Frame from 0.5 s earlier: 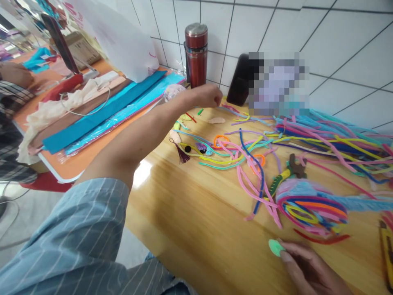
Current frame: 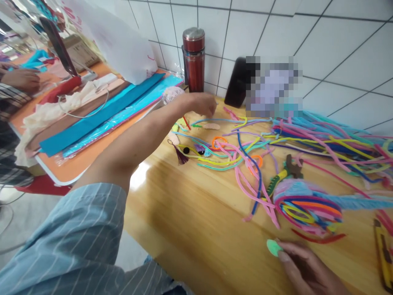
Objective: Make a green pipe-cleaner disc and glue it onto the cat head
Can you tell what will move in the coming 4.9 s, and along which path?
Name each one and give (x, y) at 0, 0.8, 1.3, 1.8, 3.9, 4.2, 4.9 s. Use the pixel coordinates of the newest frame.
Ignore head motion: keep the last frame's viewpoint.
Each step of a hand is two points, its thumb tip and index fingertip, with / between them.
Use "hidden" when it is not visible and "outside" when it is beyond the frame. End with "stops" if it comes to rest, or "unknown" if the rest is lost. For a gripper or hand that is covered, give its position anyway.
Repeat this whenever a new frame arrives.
white power bank: hidden hidden (109, 175) (109, 175) (121, 166) (125, 169) (130, 175)
loose tangle of pink, blue and yellow pipe cleaners: (243, 162) (243, 162) (245, 161) (225, 143) (220, 148) stops
small bunch of pink and purple pipe cleaners: (217, 109) (200, 104) stops
left hand: (210, 115)/(211, 117) (195, 112)/(189, 96) (229, 153)/(234, 140) (226, 140)/(226, 138) (119, 181)/(113, 164) (120, 185)/(116, 164) (126, 182)/(124, 163)

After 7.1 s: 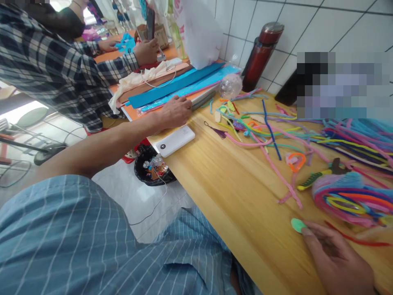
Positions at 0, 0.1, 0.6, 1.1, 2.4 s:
small bunch of pink and purple pipe cleaners: (251, 95) (251, 95) (251, 95) (251, 95) (256, 103)
left hand: (188, 115)/(188, 118) (197, 107)/(198, 108) (240, 98)/(240, 101) (242, 82)/(241, 83) (281, 102)/(267, 101)

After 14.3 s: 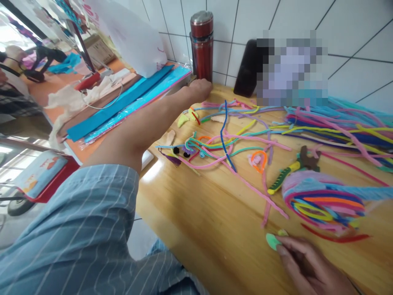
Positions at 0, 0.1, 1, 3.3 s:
left hand: (216, 99)/(209, 91) (212, 99)/(208, 93) (216, 103)/(212, 102) unknown

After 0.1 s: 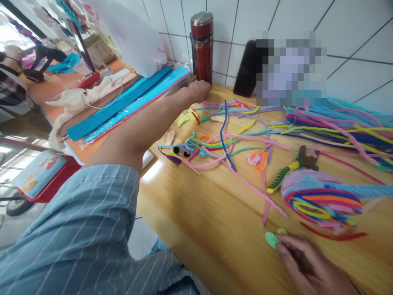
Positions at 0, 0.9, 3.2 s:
left hand: (213, 99)/(209, 93) (216, 103)/(212, 103) unknown

